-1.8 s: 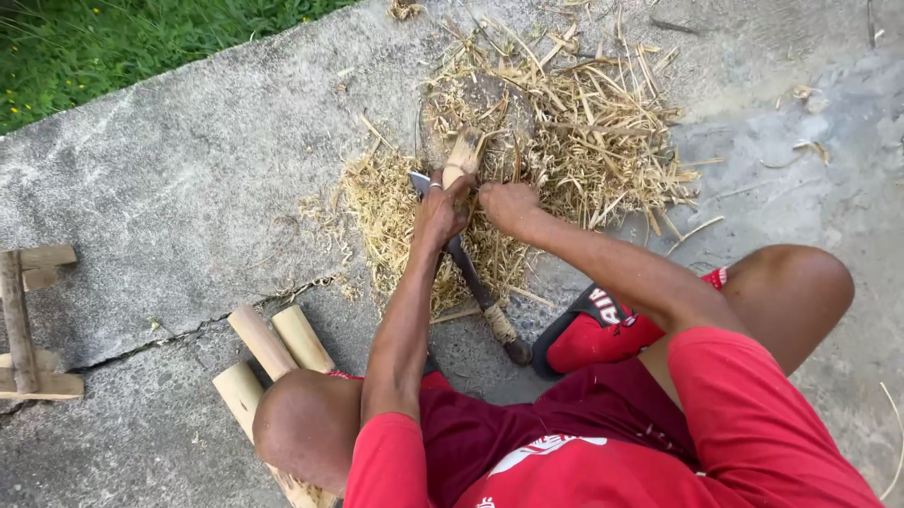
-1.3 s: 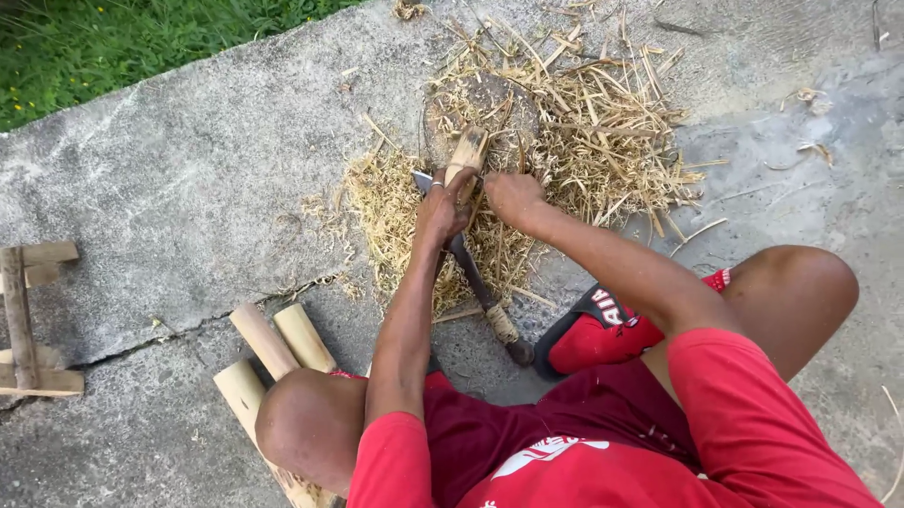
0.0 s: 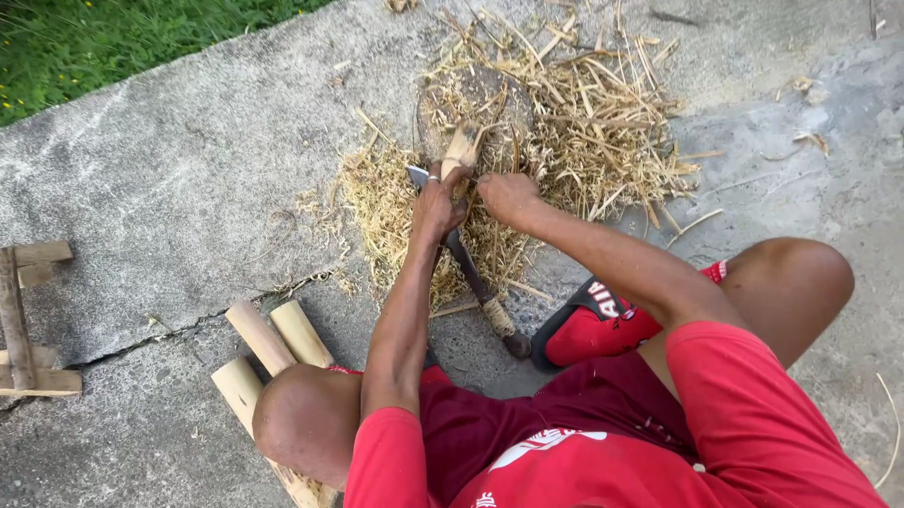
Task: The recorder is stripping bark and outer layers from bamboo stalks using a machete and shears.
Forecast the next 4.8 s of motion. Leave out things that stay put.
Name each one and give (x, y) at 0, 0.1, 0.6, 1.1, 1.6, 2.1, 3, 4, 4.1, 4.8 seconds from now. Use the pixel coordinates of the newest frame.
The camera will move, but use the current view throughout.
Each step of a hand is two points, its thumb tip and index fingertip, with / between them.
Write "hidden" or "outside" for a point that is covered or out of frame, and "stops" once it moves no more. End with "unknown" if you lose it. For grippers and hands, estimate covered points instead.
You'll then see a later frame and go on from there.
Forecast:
long bamboo stalk with dark patches: (458, 155) (457, 157) (459, 161) (458, 158) (458, 161) (406, 213) (460, 166) (551, 163) stops
straight knife with plain wooden handle: (475, 181) (475, 181) (479, 179) (475, 185) (558, 260) (588, 273) (584, 280) (520, 224) (521, 224) (606, 300)
left hand: (460, 205)/(467, 173) (460, 203)/(465, 171) (464, 207)/(468, 173) (461, 202)/(466, 176) (464, 200)/(462, 176) (437, 185)/(420, 150) (388, 200)/(383, 206) (462, 240)/(452, 228) (460, 239)/(452, 230) (477, 241)/(458, 235)
right hand: (493, 202)/(498, 189) (493, 200)/(497, 193) (497, 198)/(500, 188) (494, 197)/(496, 194) (504, 197)/(506, 209) (580, 177)/(567, 221) (554, 200)/(550, 204) (521, 231)/(530, 223) (524, 235)/(535, 231) (518, 246)/(528, 243)

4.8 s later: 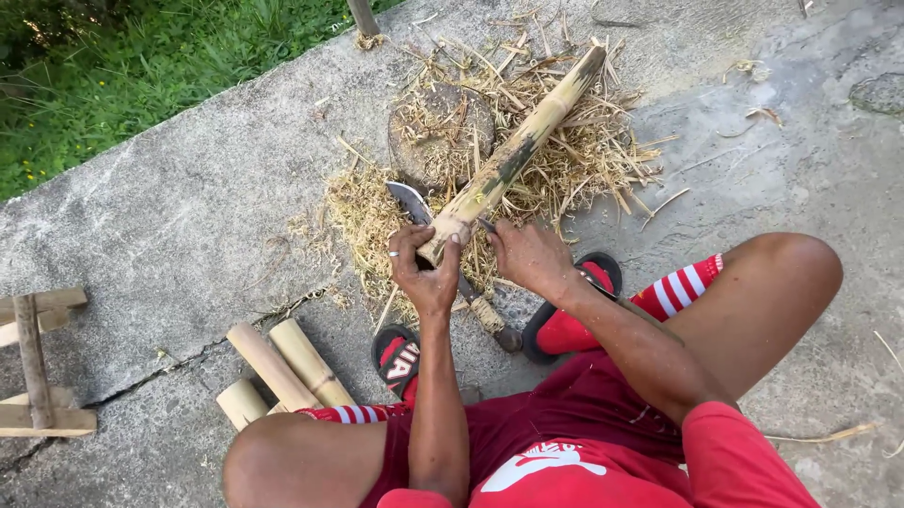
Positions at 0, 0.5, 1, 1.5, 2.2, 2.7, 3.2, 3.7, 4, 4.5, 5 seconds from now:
straight knife with plain wooden handle: (582, 279) (587, 285) (481, 235) (595, 279) (594, 285) (591, 291) (602, 288) (597, 290) (595, 282) (492, 225) (489, 223)

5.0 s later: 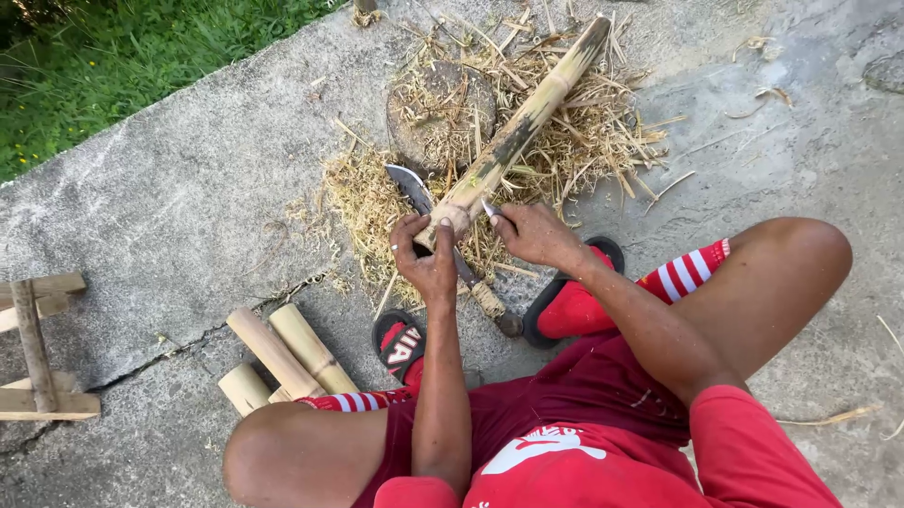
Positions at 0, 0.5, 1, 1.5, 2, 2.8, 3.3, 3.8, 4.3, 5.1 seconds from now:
long bamboo stalk with dark patches: (513, 134) (425, 150) (446, 137) (400, 142) (165, 211) (418, 184) (414, 212) (423, 183) stops
straight knife with plain wooden handle: (490, 210) (591, 278) (588, 282) (589, 280) (570, 272) (512, 205) (447, 174) (444, 176) (443, 182) (445, 174)
left hand: (443, 226)/(431, 223) (351, 175)/(258, 175) (426, 158)/(360, 142) (356, 170)/(322, 164) (115, 127)/outside (428, 196)/(403, 166) (425, 232)/(402, 193) (436, 201)/(430, 165) (433, 200)/(435, 171) (431, 212)/(428, 167)
right hand: (497, 220)/(507, 226) (551, 202)/(550, 217) (553, 205)/(548, 213) (555, 202)/(548, 210) (561, 196)/(556, 190) (511, 212)/(508, 199) (455, 187)/(461, 191) (456, 188)/(460, 187) (460, 194)/(459, 190) (463, 191)/(462, 184)

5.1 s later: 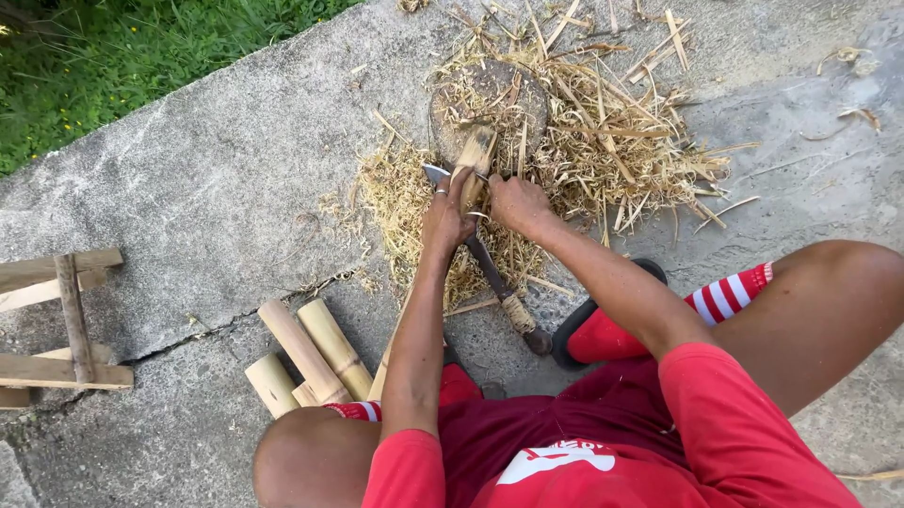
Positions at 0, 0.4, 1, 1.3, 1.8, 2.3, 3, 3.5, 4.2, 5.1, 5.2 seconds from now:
straight knife with plain wooden handle: (484, 179) (587, 225) (594, 218) (592, 221) (594, 219) (593, 219) (597, 218) (599, 221) (595, 222) (490, 172) (596, 235)

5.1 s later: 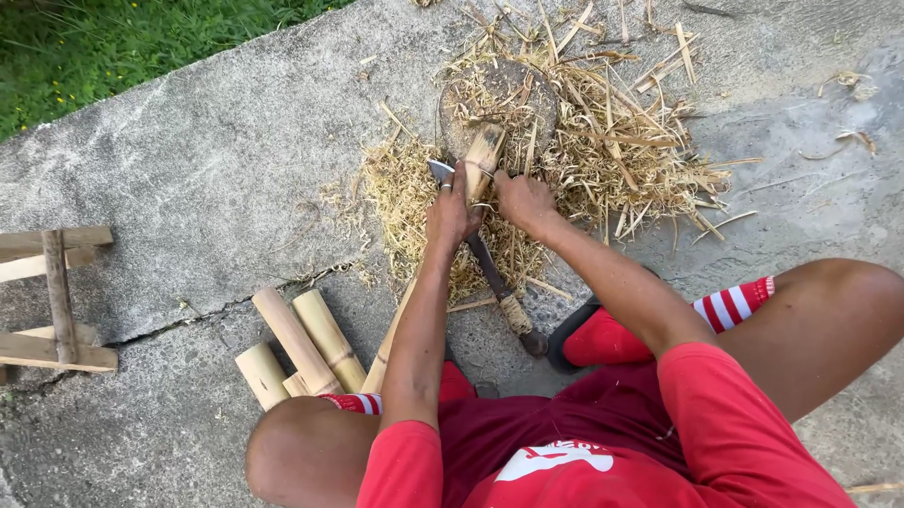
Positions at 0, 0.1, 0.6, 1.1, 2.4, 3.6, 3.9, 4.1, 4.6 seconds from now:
long bamboo stalk with dark patches: (475, 175) (475, 174) (458, 175) (445, 208) (243, 236) (258, 266) (256, 260) (255, 270) (259, 275)
straight knife with plain wooden handle: (493, 176) (596, 243) (558, 314) (541, 323) (523, 235) (496, 212) (424, 208) (453, 177) (421, 206)
left hand: (474, 212)/(456, 163) (475, 210)/(457, 161) (464, 197)/(462, 181) (445, 208)/(413, 178) (280, 212)/(174, 198) (303, 235)/(207, 235) (294, 225)/(235, 223) (297, 236)/(210, 248) (308, 230)/(245, 227)
right hand: (510, 195)/(506, 192) (506, 206)/(498, 201) (542, 230)/(538, 239) (541, 338)/(535, 321) (545, 291)/(550, 274) (486, 235)/(492, 227) (475, 269)/(478, 246) (476, 238)/(483, 241) (463, 262)/(471, 239)

